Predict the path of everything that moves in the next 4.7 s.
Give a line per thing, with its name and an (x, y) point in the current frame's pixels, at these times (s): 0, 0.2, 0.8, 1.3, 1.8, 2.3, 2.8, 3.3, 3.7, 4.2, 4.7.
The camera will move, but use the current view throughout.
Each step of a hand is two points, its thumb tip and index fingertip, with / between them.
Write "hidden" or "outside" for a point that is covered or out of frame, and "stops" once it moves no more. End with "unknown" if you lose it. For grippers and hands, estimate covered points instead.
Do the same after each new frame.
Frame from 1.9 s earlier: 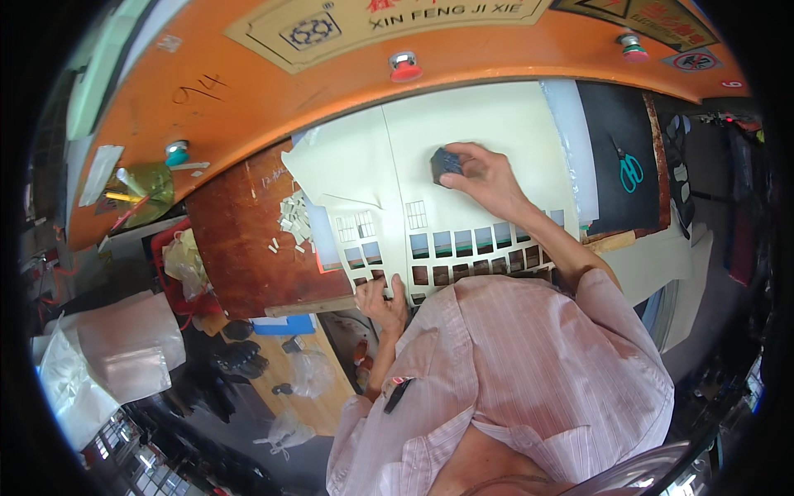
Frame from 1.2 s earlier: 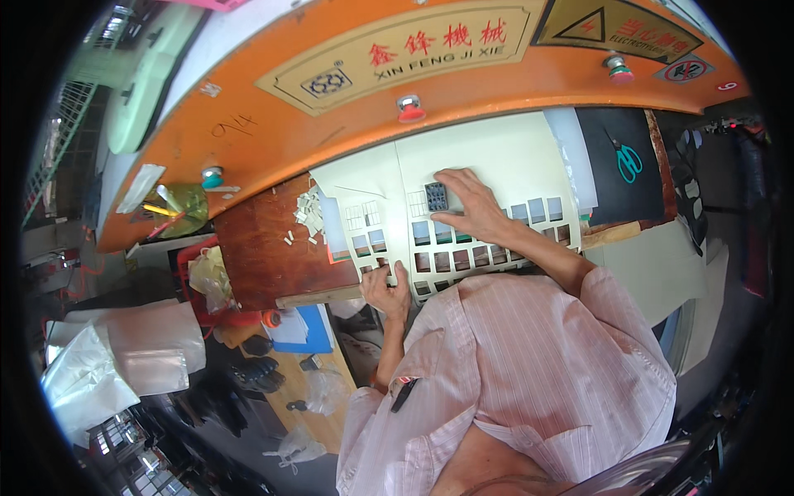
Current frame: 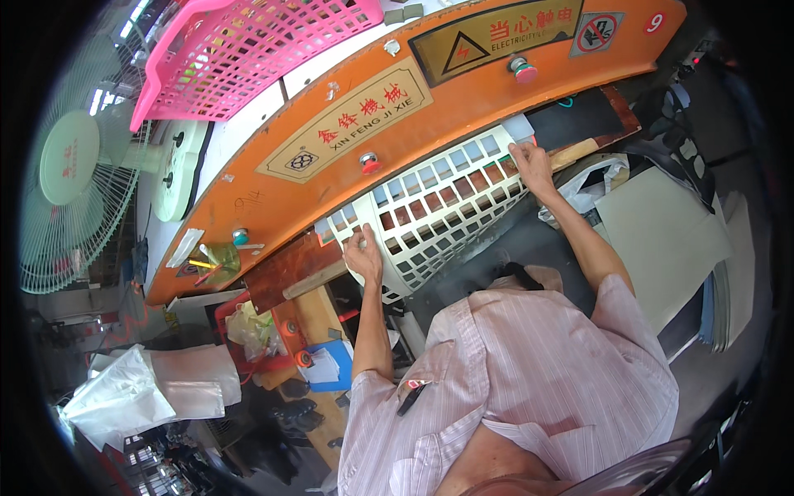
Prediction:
small dark cutting die block: (382, 186) (382, 185) (382, 185) (394, 172) (406, 195) (409, 195) (409, 195) (409, 195) (409, 195) (416, 176) (421, 200)
cream sheet with rectangular cutouts: (434, 198) (428, 203) (421, 219) (422, 224) (420, 217) (435, 214) (438, 220) (434, 223) (424, 221) (420, 228) (418, 222)
reddish-brown sliding press table: (285, 273) (285, 278) (285, 284) (287, 277) (287, 277) (288, 280) (289, 282) (291, 291) (288, 282) (289, 273) (289, 273)
left hand: (367, 226)/(367, 236) (371, 232)/(373, 243) (392, 279)/(391, 288) (396, 287)/(395, 295) (390, 275)/(388, 282) (380, 254)/(379, 262) (373, 248)/(370, 254) (377, 248)/(377, 258) (386, 271)/(384, 279) (394, 294)/(394, 300) (388, 284)/(389, 290)
right hand: (513, 144)/(516, 150) (506, 144)/(512, 149) (422, 222)/(416, 192) (418, 206)/(414, 187) (420, 218)/(408, 196) (506, 103)/(508, 103) (543, 183)/(548, 179) (534, 187)/(538, 187) (419, 213)/(418, 185) (421, 195)/(421, 181) (429, 220)/(419, 197)

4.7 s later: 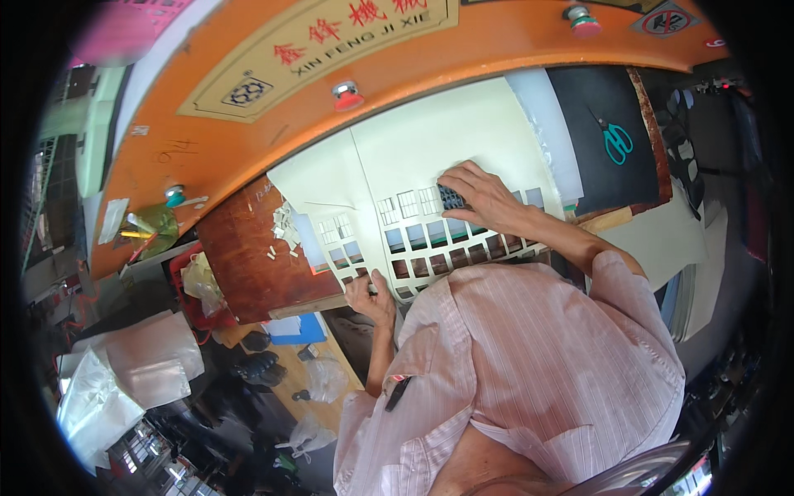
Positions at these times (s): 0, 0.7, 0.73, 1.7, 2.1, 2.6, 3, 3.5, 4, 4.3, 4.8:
small dark cutting die block: (450, 196) (465, 193) (465, 193) (465, 193) (457, 218) (482, 203) (481, 209) (496, 227) hidden hidden hidden
cream sheet with rectangular cutouts: (422, 192) (449, 203) (449, 206) (452, 206) (431, 201) (431, 209) (429, 201) (446, 205) (453, 217) (462, 243) (457, 231)
reddish-brown sliding press table: (246, 254) (251, 259) (247, 261) (253, 275) (252, 261) (253, 265) (253, 265) (250, 257) (252, 252) (261, 292) (264, 287)
left hand: (376, 272)/(375, 279) (363, 235)/(360, 239) (361, 235)/(359, 238) (365, 237)/(363, 242) (376, 275)/(375, 283) (384, 295)/(382, 305) (378, 281)/(378, 290) (369, 250)/(368, 255) (363, 240)/(355, 238) stops
right hand: (449, 215)/(442, 179) (640, 201)/(642, 196) (642, 214)/(644, 209) (568, 207)/(572, 207) (450, 231)/(449, 192) (479, 225)/(471, 187) (477, 223)/(470, 190) (599, 174)/(600, 172) (607, 267)/(611, 264) (586, 232)/(591, 223) (567, 223)/(570, 216)

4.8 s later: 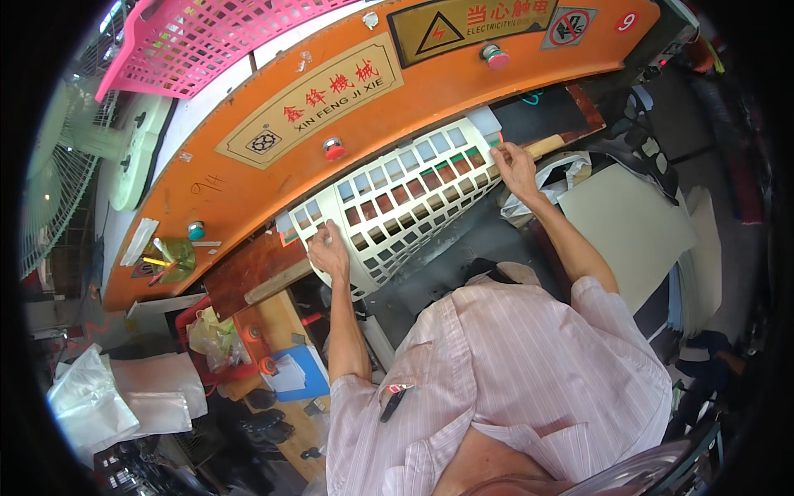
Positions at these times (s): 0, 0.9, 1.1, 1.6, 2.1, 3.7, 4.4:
small dark cutting die block: hidden (394, 102) (400, 124) (394, 105) hidden (418, 97) (427, 117)
cream sheet with rectangular cutouts: (403, 192) (391, 205) (390, 204) (388, 193) (397, 186) (391, 193) (389, 183)
reddish-brown sliding press table: (248, 273) (244, 249) (244, 249) (244, 267) (245, 270) (248, 254) (248, 254)
left hand: (331, 221)/(329, 231) (351, 272)/(351, 281) (350, 270)/(352, 281) (341, 249)/(342, 259) (327, 223)/(328, 237) (346, 256)/(347, 269) (342, 239)/(342, 249)
right hand: (492, 150)/(497, 150) (416, 143)/(411, 127) (426, 162)/(414, 142) (421, 131)/(416, 115) (476, 100)/(481, 104) (432, 137)/(431, 122) (435, 154)/(428, 128)

